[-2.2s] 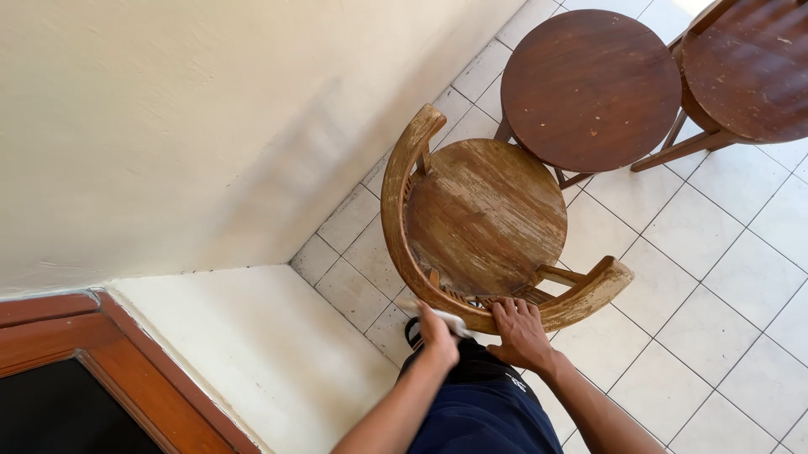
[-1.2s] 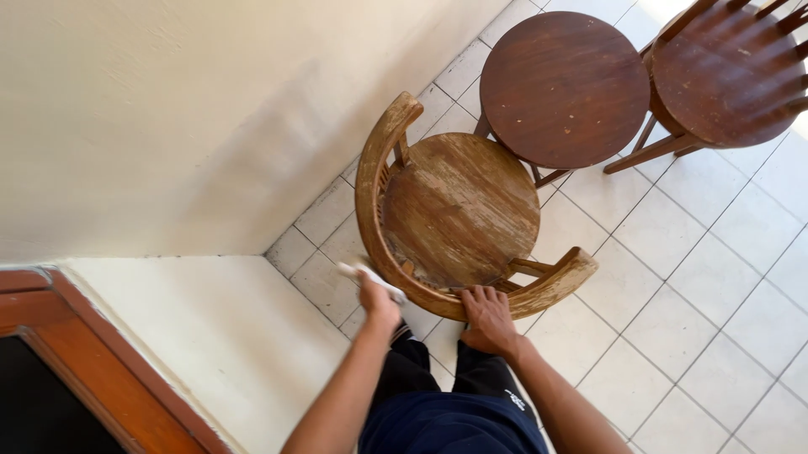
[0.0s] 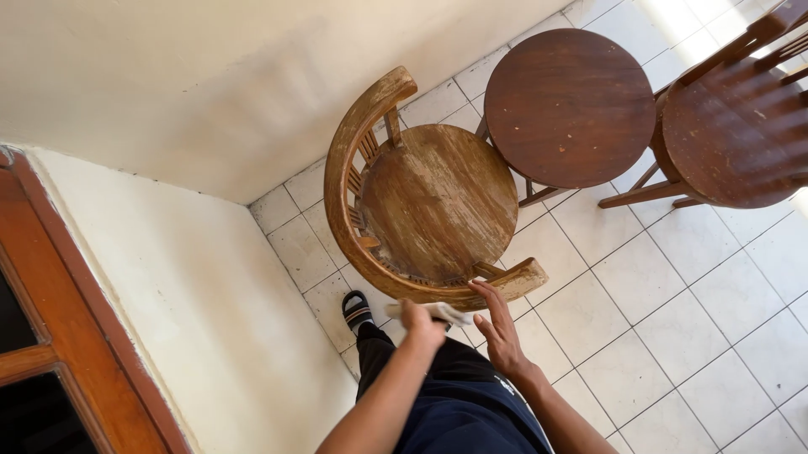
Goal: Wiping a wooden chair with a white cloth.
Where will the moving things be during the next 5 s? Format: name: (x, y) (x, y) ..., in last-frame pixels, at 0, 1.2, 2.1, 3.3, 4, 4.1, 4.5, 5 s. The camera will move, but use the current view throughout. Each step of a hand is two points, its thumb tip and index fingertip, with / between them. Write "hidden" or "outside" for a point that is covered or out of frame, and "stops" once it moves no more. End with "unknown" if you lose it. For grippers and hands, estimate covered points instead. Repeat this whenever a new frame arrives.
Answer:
worn light-brown wooden chair: (434, 207) (434, 207) (434, 207) (434, 207) (434, 207) (434, 207) (408, 200) (405, 198)
white cloth: (442, 313) (489, 338) (539, 269) (519, 257) (410, 267) (427, 283) (427, 308) (419, 309)
left hand: (402, 301)/(420, 300) (467, 340)/(470, 310) (438, 303)/(441, 271) (421, 244)/(418, 252) (384, 160)/(388, 164) (366, 124)/(369, 108) (351, 112)/(337, 94) (340, 111)/(334, 105)
right hand: (474, 317)/(470, 285) (522, 330)/(509, 320) (537, 268)/(532, 267) (469, 284)/(470, 259) (449, 269)/(433, 269) (459, 279)/(453, 284) (443, 273)/(453, 303) (432, 285)/(427, 305)

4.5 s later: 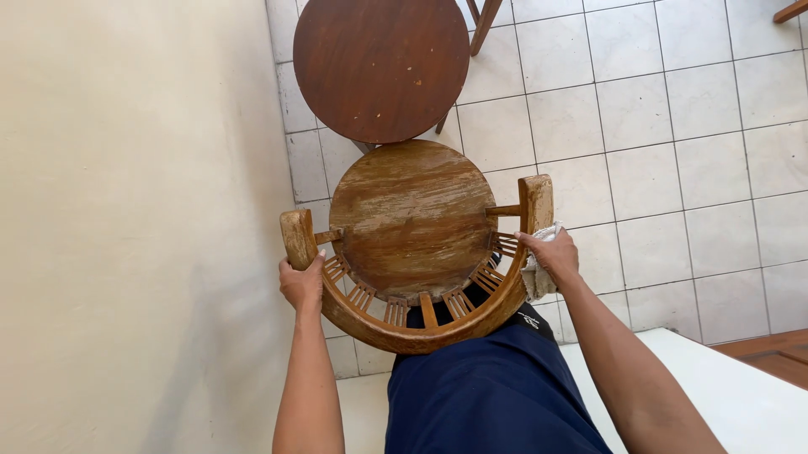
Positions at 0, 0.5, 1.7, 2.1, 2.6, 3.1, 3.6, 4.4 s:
worn light-brown wooden chair: (413, 227) (412, 229) (414, 201) (414, 195) (418, 188) (424, 182) (443, 190) (475, 188)
white cloth: (539, 262) (534, 269) (533, 266) (531, 262) (538, 253) (575, 260) (554, 203) (579, 234)
left hand: (323, 252)/(294, 257) (314, 261)/(301, 263) (333, 206)/(319, 206) (335, 206)/(322, 205) (333, 211)/(319, 208) (384, 228)/(346, 218) (523, 246)/(507, 239) (378, 198)/(347, 221)
right hand: (517, 235)/(541, 236) (519, 247)/(532, 259) (523, 236)/(535, 237) (523, 232)/(536, 235) (522, 228)/(537, 232) (542, 252)/(567, 254) (546, 200)/(551, 195) (564, 232)/(585, 222)

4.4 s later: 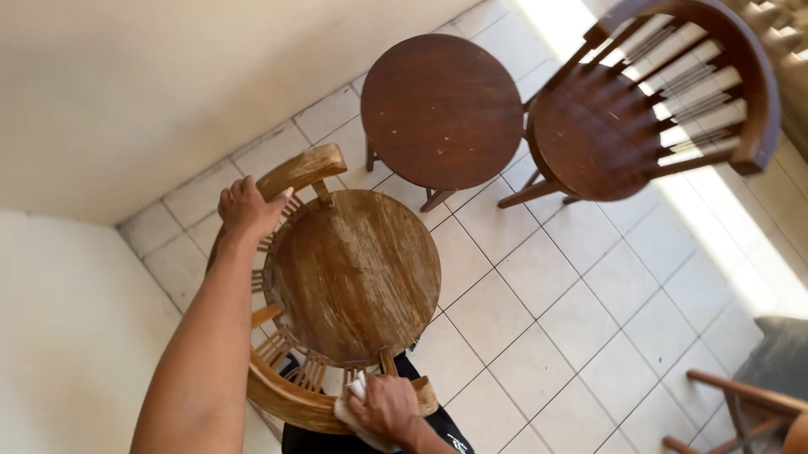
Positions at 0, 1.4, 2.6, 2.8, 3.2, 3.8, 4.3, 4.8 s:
worn light-brown wooden chair: (350, 280) (350, 273) (383, 340) (401, 363) (435, 375) (433, 379) (425, 382) (439, 367)
white cloth: (356, 406) hidden (457, 365) (471, 352) (486, 396) (472, 409) (493, 413) (487, 397)
left hand: (289, 193)/(250, 174) (272, 205)/(224, 189) (401, 327)/(350, 310) (443, 340)/(392, 326) (452, 388)/(440, 372) (451, 423)/(446, 411) (447, 408)/(455, 394) (431, 437)/(421, 408)

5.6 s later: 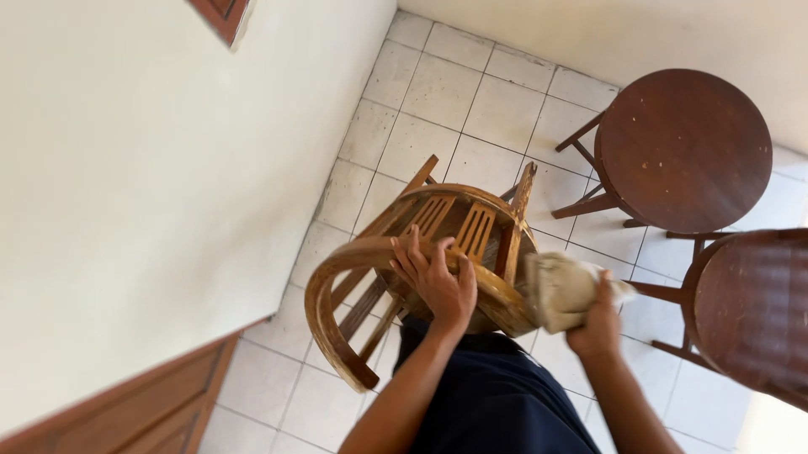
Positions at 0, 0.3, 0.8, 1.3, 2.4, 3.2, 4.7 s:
worn light-brown wooden chair: (452, 250) (456, 237) (483, 217) (485, 221) (498, 214) (494, 219) (499, 194)
white cloth: (566, 290) (577, 285) (498, 257) (498, 240) (509, 229) (490, 259) (517, 208)
left hand: (465, 253)/(454, 245) (460, 248)/(456, 236) (466, 216)/(463, 210) (469, 224)/(442, 206) (537, 261)/(509, 229) (529, 261)/(483, 235) (526, 261)/(502, 246)
right hand: (606, 274)/(585, 271) (592, 278)/(600, 270) (505, 301)/(500, 251) (507, 249)/(495, 227) (513, 248)/(511, 221) (506, 268)/(492, 249) (522, 228)/(516, 208)

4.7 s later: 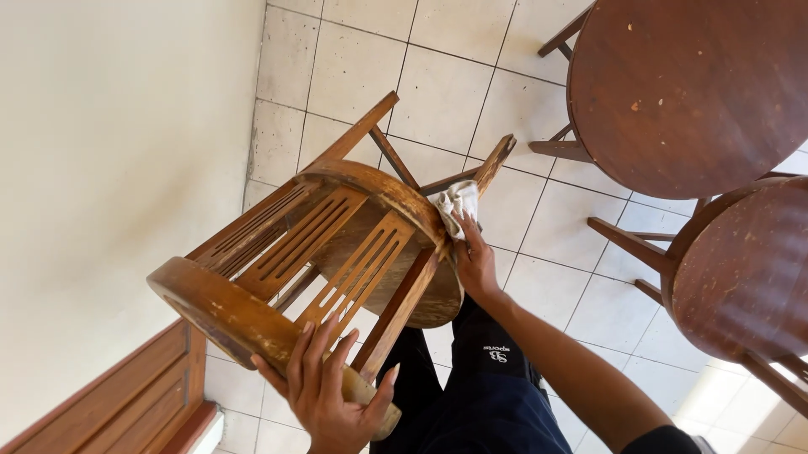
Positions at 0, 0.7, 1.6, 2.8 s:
worn light-brown wooden chair: (369, 245) (392, 234) (373, 274) (354, 285)
white cloth: (457, 206) (495, 169) (412, 217) (424, 228)
left hand: (390, 364)/(357, 339) (370, 357)/(358, 344) (398, 385)/(349, 340) (367, 389)/(301, 349)
right hand: (463, 234)/(455, 207) (495, 185)/(503, 173) (427, 231)/(424, 209) (423, 239)/(426, 220)

